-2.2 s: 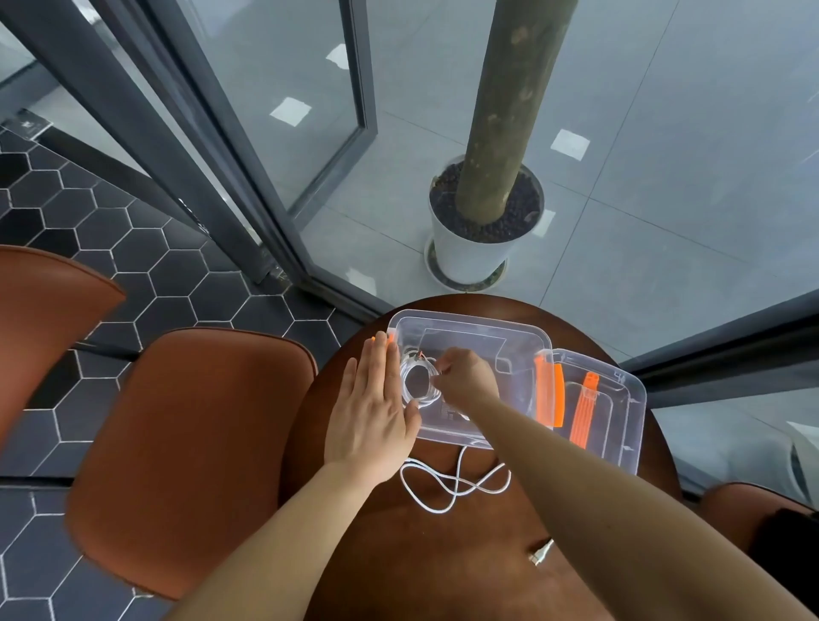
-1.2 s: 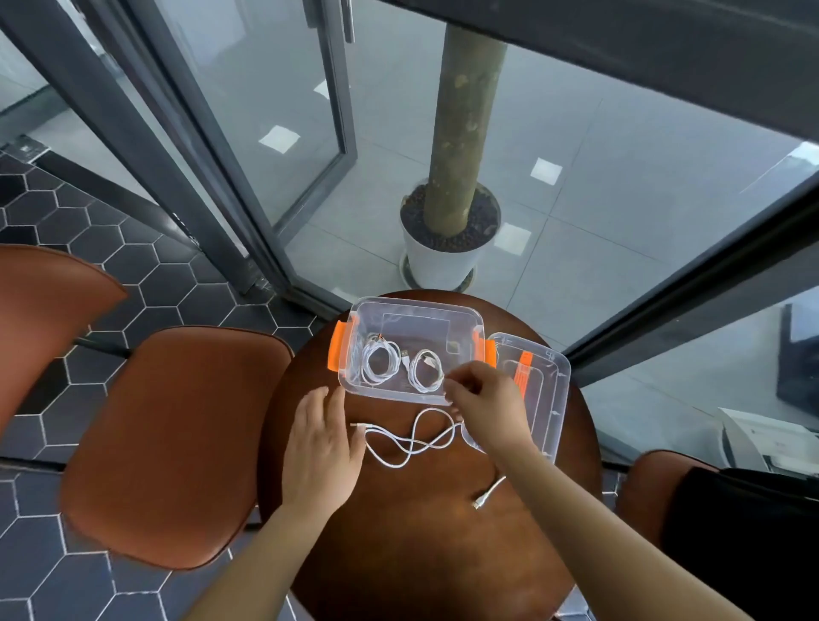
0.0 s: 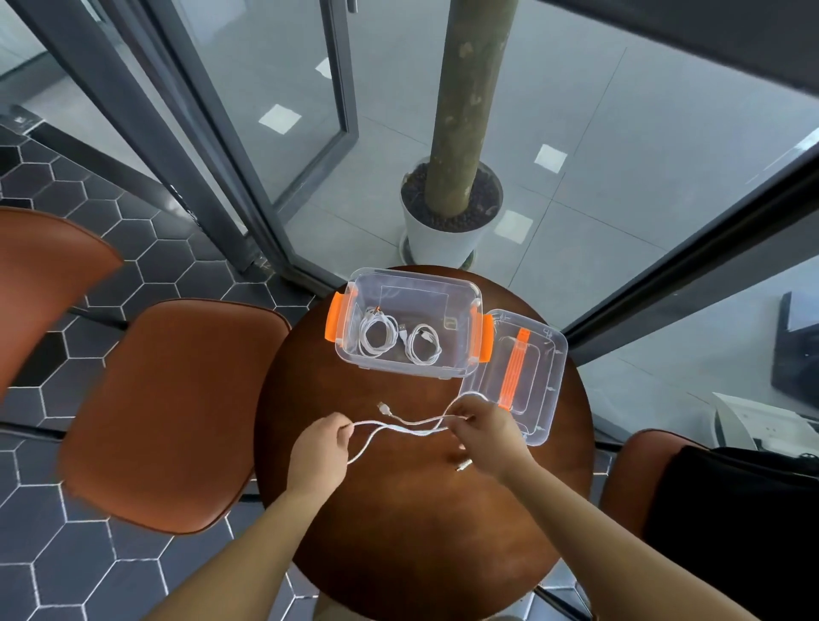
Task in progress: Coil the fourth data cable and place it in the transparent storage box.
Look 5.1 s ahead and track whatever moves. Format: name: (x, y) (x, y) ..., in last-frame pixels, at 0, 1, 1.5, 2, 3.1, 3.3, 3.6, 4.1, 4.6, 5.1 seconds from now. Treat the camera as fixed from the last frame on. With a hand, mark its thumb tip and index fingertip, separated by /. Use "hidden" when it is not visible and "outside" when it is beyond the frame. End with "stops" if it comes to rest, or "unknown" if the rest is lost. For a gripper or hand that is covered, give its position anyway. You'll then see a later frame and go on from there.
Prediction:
white data cable: (403, 428) (425, 417) (381, 525) (368, 470) (321, 443) (321, 482) (290, 613) (339, 518) (385, 508) (377, 520)
left hand: (345, 423)/(351, 431) (360, 424)/(381, 438) (295, 405)/(317, 427) (82, 347)/(101, 352) outside outside (189, 329)/(215, 333) (273, 382)/(307, 380) (340, 481)/(359, 513) (314, 446)/(352, 441)
right hand: (452, 419)/(449, 424) (461, 430)/(467, 440) (378, 534)/(397, 577) (410, 489)/(452, 492) (440, 476)/(452, 449) (440, 465)/(423, 439) (414, 548)/(352, 448) (339, 487)/(333, 506) (326, 403)/(354, 435) (327, 461)/(330, 458)

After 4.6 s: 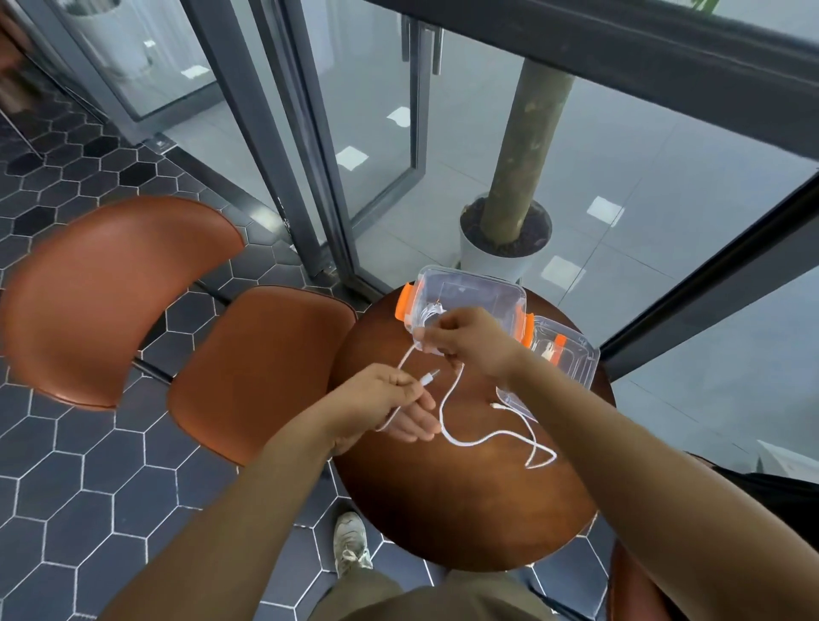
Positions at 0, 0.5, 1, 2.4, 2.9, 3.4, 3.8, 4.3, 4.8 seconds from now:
white data cable: (445, 410) (438, 420) (402, 389) (402, 362) (405, 366) (421, 389) (406, 371) (406, 347) (410, 371)
left hand: (417, 383)/(426, 410) (400, 361)/(425, 363) (364, 314)/(381, 320) (386, 323)/(405, 330) (364, 302)/(384, 309) (440, 362)/(444, 395) (412, 343)/(432, 366) (391, 316)/(415, 322) (418, 323)/(435, 345)
right hand: (414, 329)/(430, 353) (409, 368)/(411, 368) (423, 416)/(422, 423) (413, 363)/(404, 350) (430, 399)/(426, 411) (453, 347)/(446, 353) (433, 331)/(429, 333) (422, 366)/(415, 358) (455, 374)/(471, 389)

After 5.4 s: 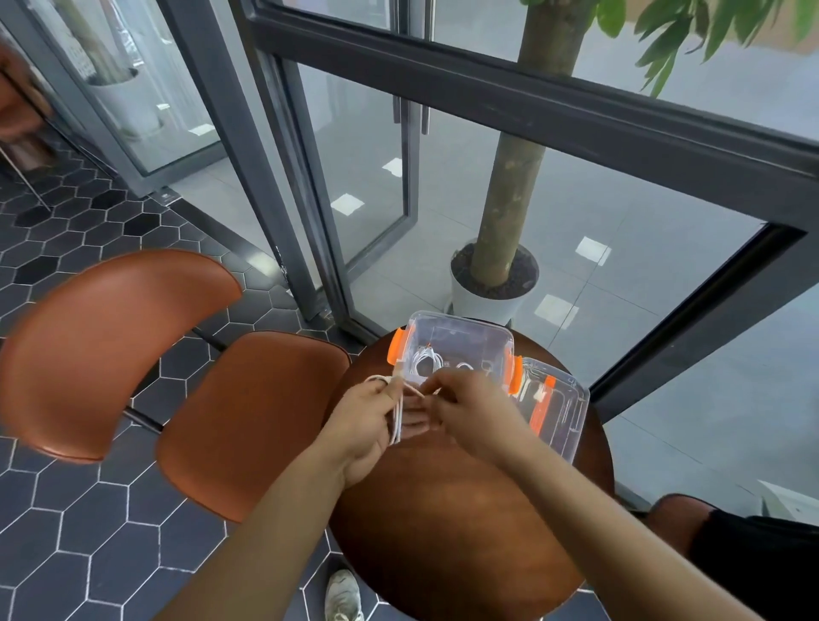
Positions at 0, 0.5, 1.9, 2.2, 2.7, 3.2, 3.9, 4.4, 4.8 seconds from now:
white data cable: (397, 407) (408, 395) (413, 387) (438, 387) (433, 384) (447, 398) (437, 420) (436, 420) (433, 395)
left hand: (401, 380)/(421, 397) (386, 361)/(402, 374) (403, 384)/(415, 386) (430, 384)/(443, 383) (419, 377)/(431, 374) (437, 395)/(448, 389) (425, 411)/(432, 421) (429, 409)/(440, 416) (418, 399)/(425, 402)
right hand: (431, 397)/(423, 407) (422, 439)/(413, 437) (462, 420)/(463, 404) (480, 391)/(473, 385) (494, 386)/(495, 373) (491, 385)/(500, 380) (454, 413)/(452, 393) (445, 416)/(446, 413) (505, 372)/(510, 370)

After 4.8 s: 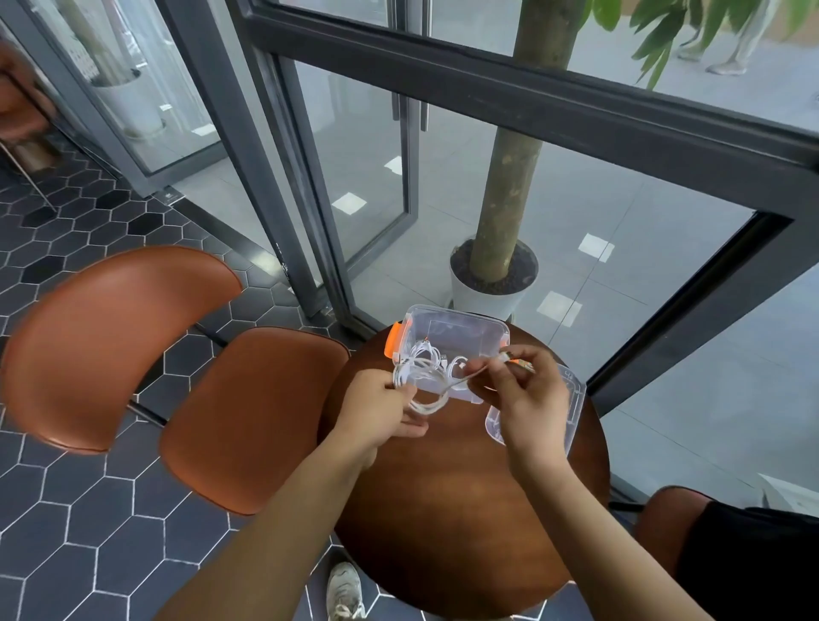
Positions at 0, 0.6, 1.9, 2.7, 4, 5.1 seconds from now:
white data cable: (425, 383) (460, 409) (448, 411) (452, 407) (488, 366) (458, 365)
left hand: (411, 388)/(418, 391) (446, 398)/(453, 402) (437, 399)/(442, 417) (445, 392)/(449, 400) (421, 362)/(420, 353) (437, 359)/(426, 328)
right hand: (495, 360)/(499, 357) (465, 389)/(467, 387) (454, 402)/(451, 377) (447, 390)/(452, 371) (506, 361)/(505, 357) (472, 365)/(467, 359)

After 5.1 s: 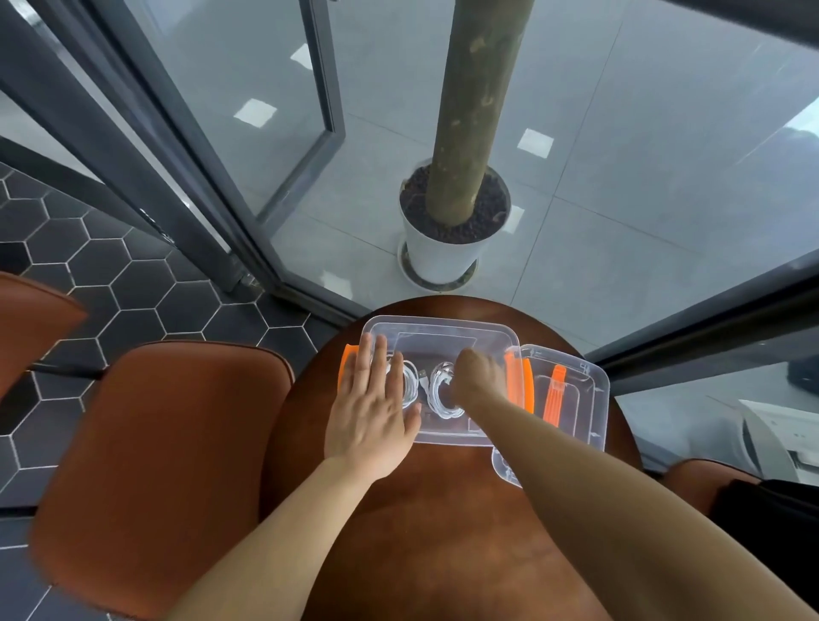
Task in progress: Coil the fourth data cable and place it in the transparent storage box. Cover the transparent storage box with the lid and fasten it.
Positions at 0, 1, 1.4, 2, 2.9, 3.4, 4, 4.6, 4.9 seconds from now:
clear lid with orange handle: (553, 403) (553, 403) (553, 403) (551, 419) (635, 449) (571, 429) (460, 403) (439, 373) (436, 370)
left hand: (419, 402)/(394, 351) (435, 431)/(428, 391) (529, 514)/(526, 478) (519, 462)/(504, 463) (593, 476)/(563, 451) (544, 425)/(535, 407) (375, 435)/(393, 399) (369, 357)/(375, 391) (359, 356)/(368, 386)
right hand: (465, 387)/(457, 380) (523, 400)/(517, 391) (600, 460)/(592, 450) (613, 459)/(609, 460) (705, 497)/(717, 508) (648, 535)/(659, 506) (580, 401)/(583, 447) (529, 379)/(527, 381) (521, 373)/(524, 375)

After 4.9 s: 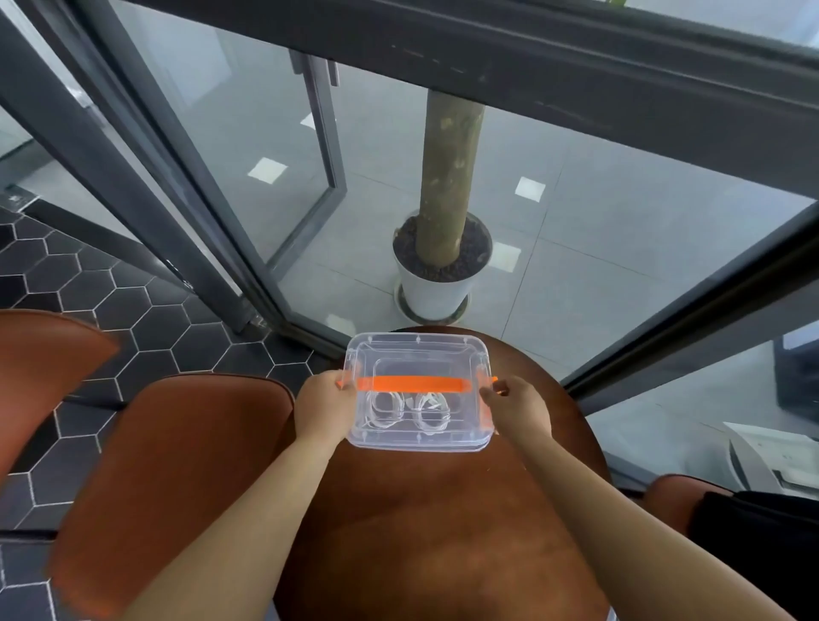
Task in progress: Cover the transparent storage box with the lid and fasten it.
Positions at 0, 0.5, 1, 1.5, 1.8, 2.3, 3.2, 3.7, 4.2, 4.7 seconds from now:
left hand: (349, 374)/(356, 400) (386, 396)/(370, 361) (430, 398)/(408, 350) (432, 400)/(410, 351) (429, 411)/(408, 361) (430, 411)/(407, 361) (348, 378)/(323, 366) (354, 382)/(355, 396) (406, 412)/(354, 372) (402, 413)/(365, 378)
right hand: (486, 387)/(491, 389) (487, 388)/(494, 387) (451, 402)/(476, 365) (493, 386)/(515, 378) (481, 411)/(491, 416) (480, 410)/(484, 402) (428, 390)/(436, 353) stops

